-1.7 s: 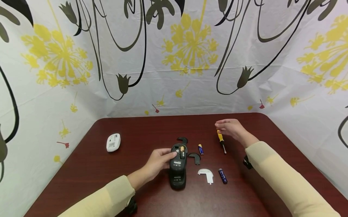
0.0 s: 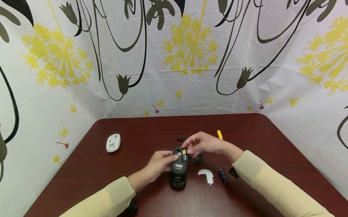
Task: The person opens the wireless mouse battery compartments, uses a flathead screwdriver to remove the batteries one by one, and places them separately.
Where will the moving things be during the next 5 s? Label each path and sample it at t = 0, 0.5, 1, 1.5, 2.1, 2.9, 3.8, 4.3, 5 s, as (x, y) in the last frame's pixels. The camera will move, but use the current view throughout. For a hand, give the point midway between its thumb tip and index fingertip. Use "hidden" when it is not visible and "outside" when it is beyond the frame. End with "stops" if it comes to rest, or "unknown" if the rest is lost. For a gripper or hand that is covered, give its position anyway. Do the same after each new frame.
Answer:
black wireless mouse: (179, 161) (179, 163) (180, 164) (180, 163) (179, 162) (178, 162) (176, 162) (175, 162) (170, 155)
black and gold battery: (184, 156) (185, 158) (185, 158) (185, 157) (187, 144) (199, 129) (201, 133) (200, 137) (200, 138)
left hand: (182, 156) (183, 158) (184, 159) (183, 159) (182, 158) (180, 157) (179, 157) (178, 157) (172, 150)
right hand: (188, 150) (188, 154) (188, 155) (188, 153) (190, 141) (201, 124) (204, 130) (203, 134) (202, 137)

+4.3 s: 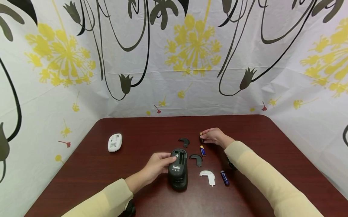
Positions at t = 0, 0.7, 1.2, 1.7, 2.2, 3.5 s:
black wireless mouse: (177, 163) (172, 155) (161, 148) (152, 146) (149, 147) (146, 148)
left hand: (180, 158) (174, 150) (162, 144) (152, 141) (150, 142) (148, 143)

